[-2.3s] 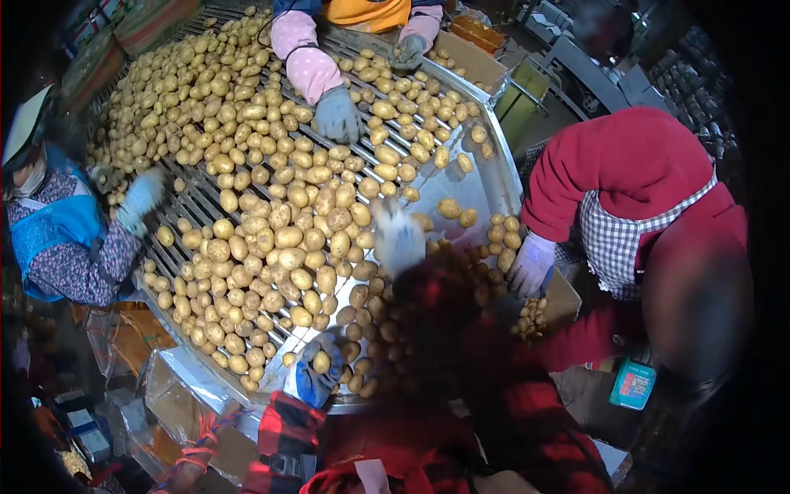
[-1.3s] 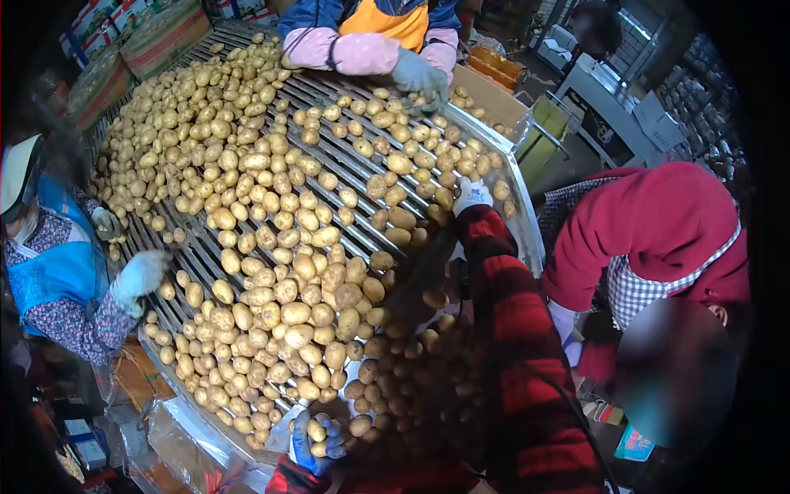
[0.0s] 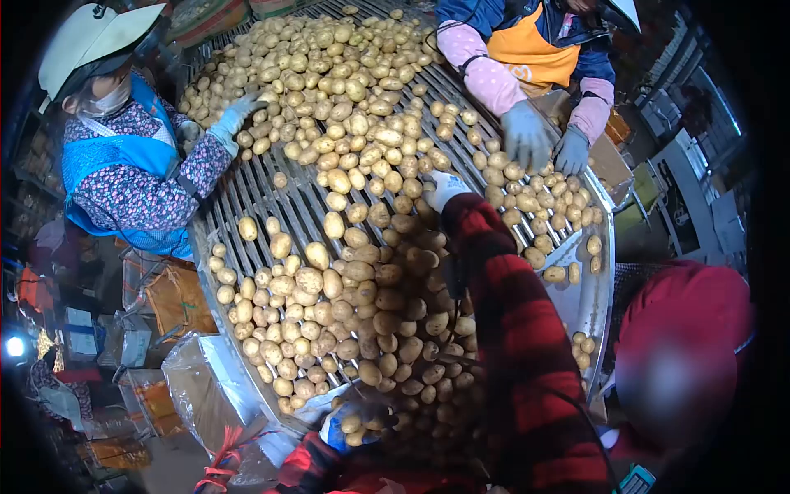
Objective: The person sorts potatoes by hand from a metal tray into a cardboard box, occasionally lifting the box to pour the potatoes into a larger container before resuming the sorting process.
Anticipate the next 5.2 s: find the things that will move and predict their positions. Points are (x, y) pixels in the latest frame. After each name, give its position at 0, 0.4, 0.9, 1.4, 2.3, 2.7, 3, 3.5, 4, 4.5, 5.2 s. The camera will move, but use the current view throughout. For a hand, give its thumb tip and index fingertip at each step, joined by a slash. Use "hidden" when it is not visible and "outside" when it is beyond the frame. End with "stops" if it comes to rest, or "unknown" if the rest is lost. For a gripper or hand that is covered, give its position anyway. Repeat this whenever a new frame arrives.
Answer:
handful of small potatoes: (355, 429) (336, 393) (324, 419) (316, 420) (299, 471) (278, 491) outside outside hidden hidden hidden
left hand: (373, 419)/(382, 410) (357, 401)/(352, 372) (320, 390)/(341, 386) (309, 403)/(327, 388) (298, 478)/(302, 477) outside/(290, 491) outside outside outside outside/(470, 489) outside/(375, 492)
right hand: (425, 190)/(426, 177) (356, 303)/(332, 280) (350, 196)/(354, 185) (318, 211)/(311, 192) (337, 329)/(320, 307) (305, 375)/(300, 364) outside/(376, 483) outside outside/(549, 491) (473, 492)/(479, 480) (365, 480)/(362, 470)

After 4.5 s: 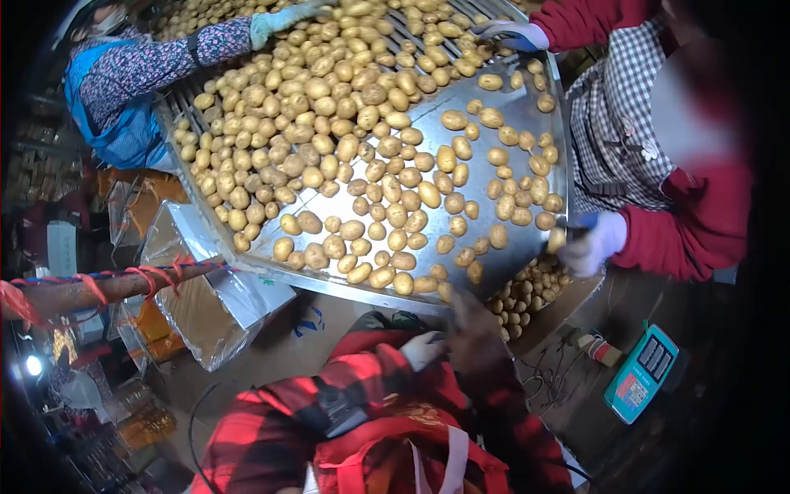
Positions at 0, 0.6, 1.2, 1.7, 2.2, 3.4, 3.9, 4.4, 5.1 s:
handful of yellow potatoes: hidden hidden hidden (290, 276) (305, 251) (324, 249) hidden hidden hidden
left hand: (450, 341)/(456, 335) (294, 320)/(319, 300) (292, 308)/(292, 286) (288, 249)/(302, 252) (303, 234)/(321, 224) (304, 222)/(340, 223) (516, 264)/(525, 271) (324, 215)/(338, 214) (250, 212)/(261, 197)
right hand: (452, 320)/(454, 298) (310, 293)/(306, 277) (268, 255)/(263, 239) (390, 118)/(395, 108) (353, 127)/(360, 112) (342, 224)/(347, 207) (567, 299)/(584, 289) (348, 196)/(347, 166) (298, 122)/(295, 121)

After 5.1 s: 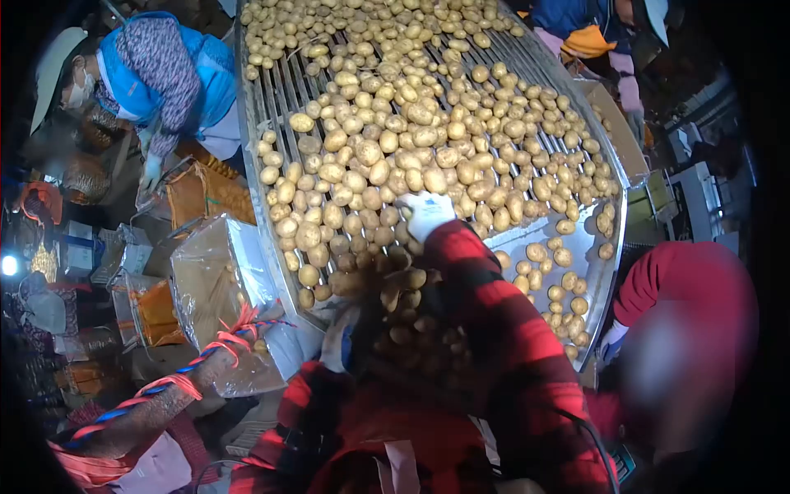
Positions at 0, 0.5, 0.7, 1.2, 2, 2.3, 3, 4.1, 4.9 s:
handful of yellow potatoes: hidden hidden (343, 336) (326, 310) (368, 307) hidden hidden hidden hidden
left hand: (353, 313)/(360, 292) (366, 328)/(367, 304) (345, 321)/(347, 294) (314, 304)/(344, 298) (371, 298)/(381, 281) (446, 401)/(469, 373) (356, 253)/(356, 229) (490, 409)/(514, 392) (415, 357)/(427, 339)
right hand: (408, 211)/(402, 205) (346, 227)/(346, 217) (345, 263)/(345, 254) (347, 202)/(345, 197) (398, 300)/(382, 287) (485, 394)/(476, 381) (516, 390)/(529, 380) (551, 414)/(558, 407) (527, 338)/(527, 319)

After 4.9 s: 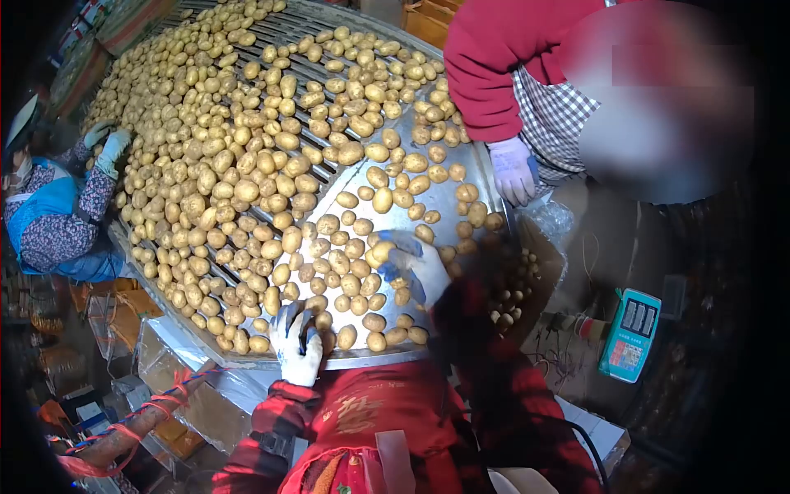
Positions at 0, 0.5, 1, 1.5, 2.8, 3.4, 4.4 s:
single yellow potato: hidden (456, 385) (428, 417) (386, 406) hidden hidden (259, 385)
left hand: (312, 338)/(307, 316) (298, 362)/(296, 342) (299, 366)/(299, 346) (307, 377)/(303, 356) (254, 346)/(252, 335) (252, 347)/(252, 335) (241, 369)/(262, 362)
right hand: (395, 253)/(387, 236) (459, 387)/(456, 372) (431, 420)/(426, 407) (390, 401)/(384, 392) (342, 341)/(332, 324) (288, 240)/(286, 234) (281, 349)/(277, 346)

